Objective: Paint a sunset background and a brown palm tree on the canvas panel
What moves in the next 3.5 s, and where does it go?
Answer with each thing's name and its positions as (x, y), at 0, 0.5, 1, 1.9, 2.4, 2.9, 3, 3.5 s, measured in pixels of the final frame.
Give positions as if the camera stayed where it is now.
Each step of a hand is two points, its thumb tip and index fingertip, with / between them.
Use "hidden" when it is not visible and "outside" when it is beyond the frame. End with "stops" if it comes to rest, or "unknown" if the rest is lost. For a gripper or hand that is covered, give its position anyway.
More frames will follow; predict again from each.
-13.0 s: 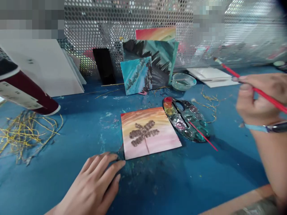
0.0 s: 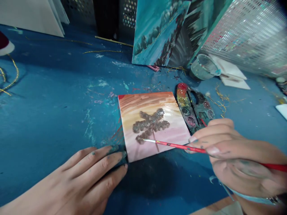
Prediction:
long red paintbrush: hidden (224, 144) (267, 132) (277, 120) outside outside outside outside

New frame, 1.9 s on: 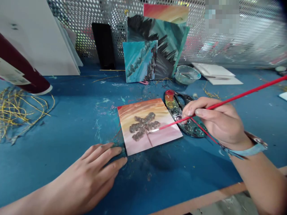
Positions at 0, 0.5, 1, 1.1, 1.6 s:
long red paintbrush: (216, 106) (231, 96) (263, 127) (264, 128) (265, 99)
right hand: (192, 110)/(189, 117) (229, 94)/(225, 95) (257, 124)/(246, 128) (246, 124)/(233, 128) (232, 104)/(228, 116)

